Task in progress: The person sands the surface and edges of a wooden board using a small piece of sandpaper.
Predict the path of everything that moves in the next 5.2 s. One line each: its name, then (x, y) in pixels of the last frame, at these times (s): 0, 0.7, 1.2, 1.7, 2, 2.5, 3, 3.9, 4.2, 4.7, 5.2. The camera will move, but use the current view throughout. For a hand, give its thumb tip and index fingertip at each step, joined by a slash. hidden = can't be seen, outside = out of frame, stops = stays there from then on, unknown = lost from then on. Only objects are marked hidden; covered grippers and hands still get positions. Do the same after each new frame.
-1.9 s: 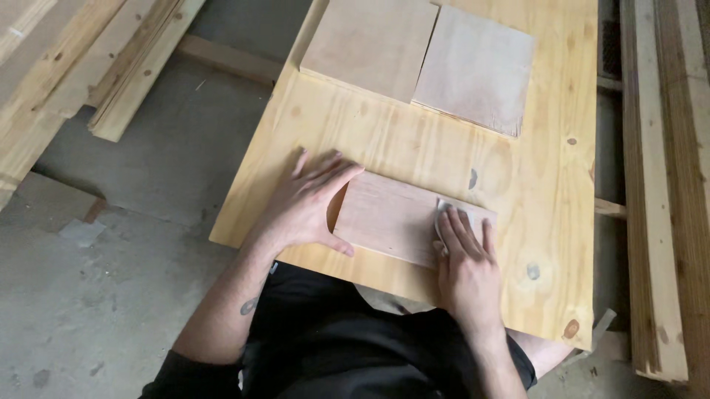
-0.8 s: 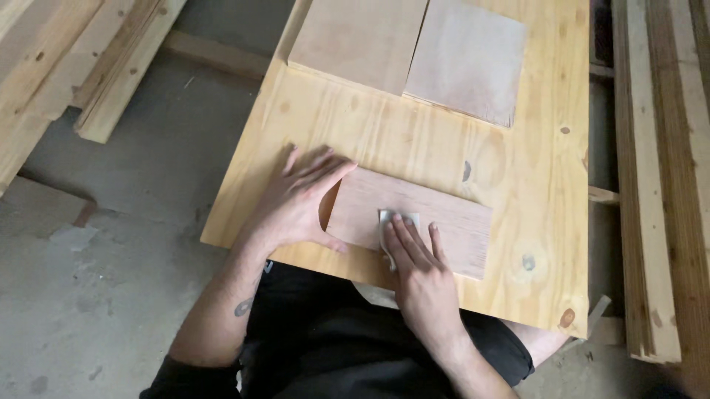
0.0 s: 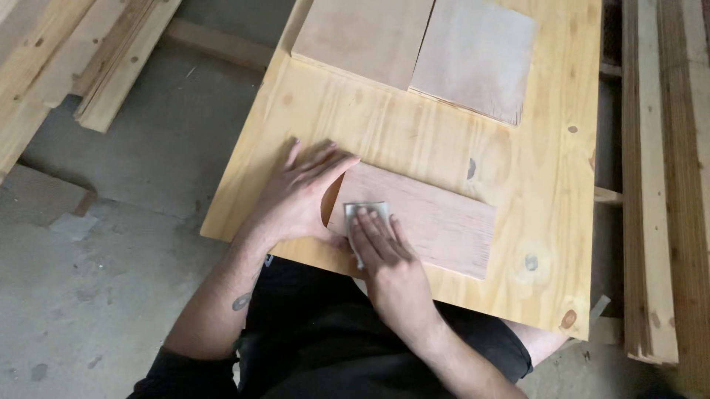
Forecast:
small piece of sandpaper: (367, 226) (388, 204) (452, 218) (450, 221) (447, 224) (447, 234) (459, 247) (486, 213) (433, 232) (456, 273) (455, 251)
left hand: (342, 256)/(358, 156) (347, 260)/(350, 140) (348, 264)/(353, 147) (348, 261)/(352, 147) (348, 261)/(352, 146) (347, 261)/(352, 149) (346, 258)/(352, 151) (346, 257)/(355, 159) stops
right hand: (368, 246)/(360, 215) (403, 234)/(390, 202) (456, 229)/(460, 222) (486, 233)/(467, 223) (496, 230)/(467, 220) (491, 241)/(466, 227) (440, 282)/(442, 245) (471, 247)/(470, 210) (422, 268)/(420, 231) (467, 295)/(451, 287) (454, 271)/(445, 247)

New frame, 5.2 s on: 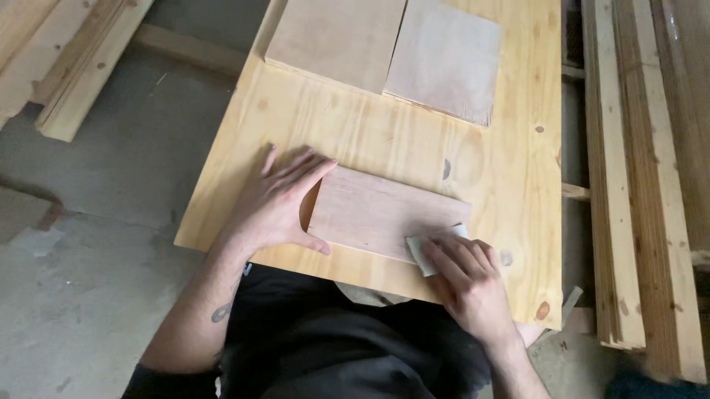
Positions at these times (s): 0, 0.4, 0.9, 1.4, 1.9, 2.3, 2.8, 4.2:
small piece of sandpaper: (433, 248) (412, 237) (417, 230) (423, 222) (397, 222) (413, 207) (373, 230) (338, 211)
right hand: (433, 268)/(423, 246) (408, 260)/(408, 232) (420, 241)/(416, 225) (418, 234)/(415, 225) (393, 239)/(392, 230) (402, 225)/(401, 219) (377, 240)/(373, 232) (349, 219)/(348, 213)

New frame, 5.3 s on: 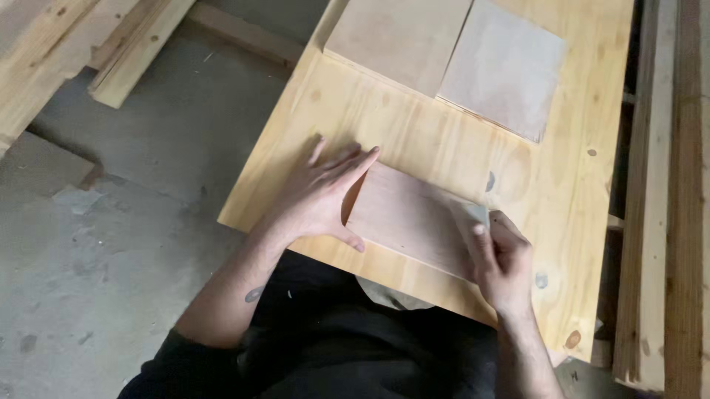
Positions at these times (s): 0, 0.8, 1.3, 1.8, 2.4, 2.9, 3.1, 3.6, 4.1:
small piece of sandpaper: (470, 219) (438, 262) (470, 247) (441, 240) (432, 254) (426, 232) (402, 188) (397, 224) (519, 303)
left hand: (362, 261)/(378, 146) (362, 259)/(376, 156) (333, 324)/(326, 319) (207, 245)/(174, 228) (359, 259)/(380, 156) (361, 259)/(374, 146) (361, 258)/(374, 143) (356, 258)/(370, 144) (362, 263)/(353, 194)
right hand: (477, 226)/(473, 247) (463, 273)/(447, 258) (477, 267)/(466, 247) (460, 275)/(446, 247) (444, 284)/(425, 246) (432, 250)/(410, 222) (399, 213)/(390, 186) (404, 257)/(384, 216) (543, 307)/(541, 332)

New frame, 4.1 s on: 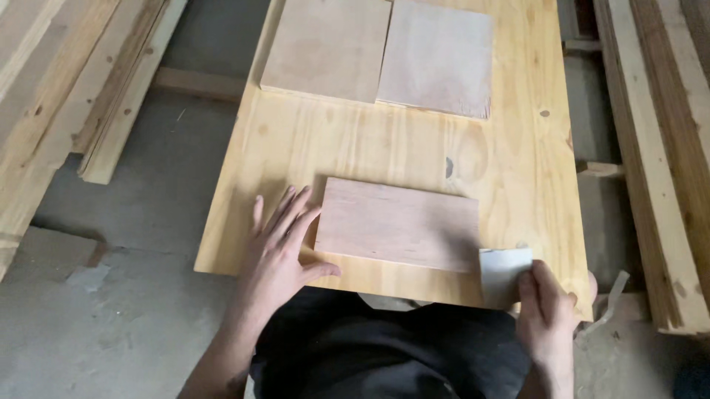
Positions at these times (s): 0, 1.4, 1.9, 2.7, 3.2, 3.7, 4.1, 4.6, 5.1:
small piece of sandpaper: (506, 277) (507, 239) (454, 235) (459, 226) (428, 212) (415, 213) (382, 196) (347, 173) (352, 178)
small rectangular wooden board: (397, 224) (392, 211) stops
left hand: (343, 275)/(318, 212) (346, 254)/(328, 166) (349, 257)/(328, 164) (349, 257)/(329, 168) (351, 261)/(333, 168) (352, 261)/(332, 167) (352, 263)/(320, 154) (337, 249)/(311, 146) (348, 263)/(312, 147)
right hand: (530, 275)/(533, 301) (520, 241)/(528, 222) (466, 256)/(457, 242) (445, 262)/(439, 230) (409, 248)/(408, 217) (399, 249)/(396, 219) (370, 235)/(364, 207) (332, 216)/(326, 177) (340, 249)/(341, 178)

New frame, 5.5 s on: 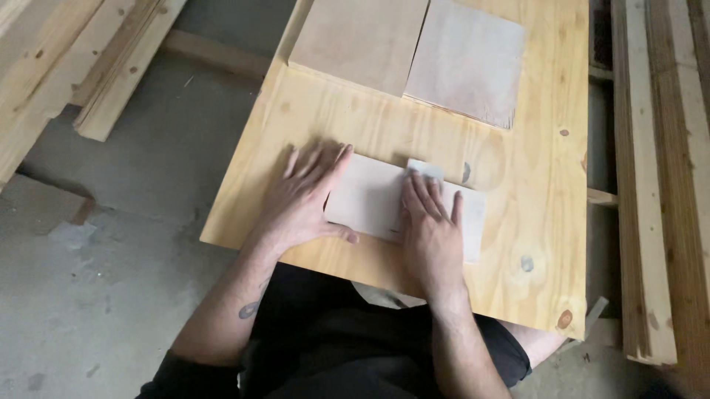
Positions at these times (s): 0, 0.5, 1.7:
small piece of sandpaper: (424, 181) (475, 195) (477, 212)
right hand: (398, 217)/(393, 187) (448, 226)/(450, 195) (456, 243)/(455, 210)

